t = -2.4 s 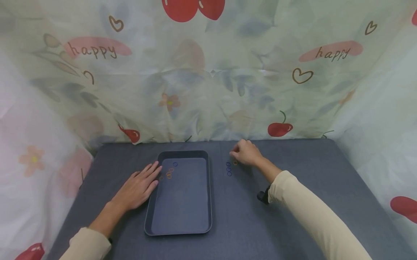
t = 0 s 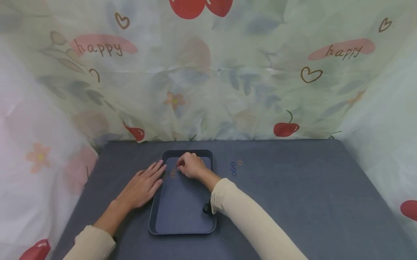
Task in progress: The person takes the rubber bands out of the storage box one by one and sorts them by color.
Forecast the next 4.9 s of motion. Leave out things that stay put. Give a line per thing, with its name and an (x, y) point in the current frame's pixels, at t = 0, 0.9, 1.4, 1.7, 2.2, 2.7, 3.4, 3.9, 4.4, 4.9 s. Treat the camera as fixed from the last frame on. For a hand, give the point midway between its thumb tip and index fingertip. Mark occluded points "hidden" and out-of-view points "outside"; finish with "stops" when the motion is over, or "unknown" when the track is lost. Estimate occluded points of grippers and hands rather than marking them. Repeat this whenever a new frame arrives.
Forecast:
orange rubber band: (177, 169) (177, 169) (177, 170) (183, 165) (201, 155) (222, 157) (240, 166) stops
right hand: (178, 165) (177, 165) (179, 166) (184, 163) (201, 155) (222, 156) (242, 166) (243, 167) (239, 163) (224, 152)

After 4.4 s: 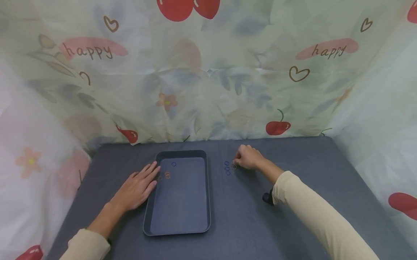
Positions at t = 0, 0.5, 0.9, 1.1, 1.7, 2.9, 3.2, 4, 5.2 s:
right hand: (233, 162) (217, 152) (204, 152) (197, 153) (182, 159) (176, 160) (176, 159) (176, 162) (182, 162)

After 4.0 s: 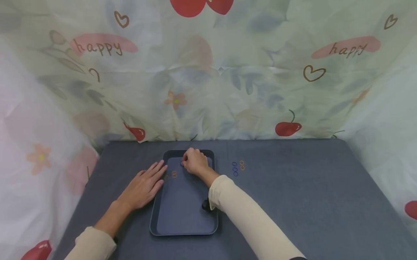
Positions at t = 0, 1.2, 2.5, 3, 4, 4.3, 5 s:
blue rubber band: (182, 164) (188, 165) (188, 166) (188, 166) (210, 161) (225, 166) (235, 178)
right hand: (183, 161) (189, 162) (189, 161) (189, 163) (210, 160) (224, 164) (235, 176)

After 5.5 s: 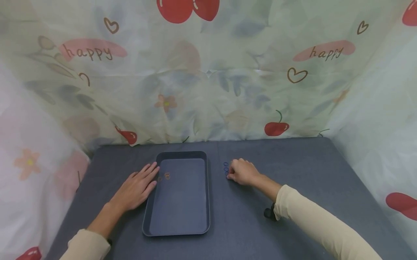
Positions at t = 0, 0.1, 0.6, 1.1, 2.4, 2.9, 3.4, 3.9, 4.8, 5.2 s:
orange rubber band: (167, 177) (167, 177) (167, 177) (167, 177) (167, 177) (167, 177) (167, 177) (168, 176) (171, 176) (176, 171)
right hand: (228, 176) (228, 176) (224, 169) (210, 159) (174, 167) (168, 173) (168, 174) (169, 174) (172, 174) (178, 168)

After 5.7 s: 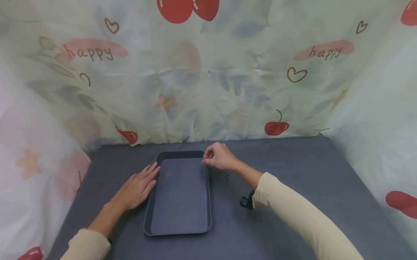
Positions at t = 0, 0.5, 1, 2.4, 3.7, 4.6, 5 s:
orange rubber band: (204, 162) (224, 166) (233, 171) stops
right hand: (203, 161) (223, 163) (232, 168) (208, 155) (170, 167) (170, 171) (170, 171)

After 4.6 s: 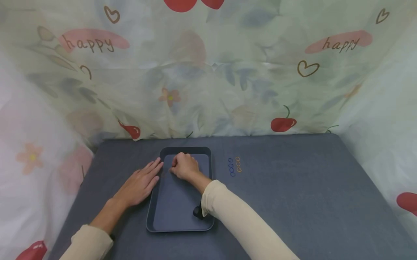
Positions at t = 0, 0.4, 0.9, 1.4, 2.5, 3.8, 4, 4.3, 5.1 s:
orange rubber band: (171, 170) (171, 170) (176, 167) (190, 156) (234, 170) (239, 175) stops
right hand: (173, 167) (173, 168) (176, 165) (190, 155) (233, 167) (236, 165) (229, 156) (215, 152) (184, 161)

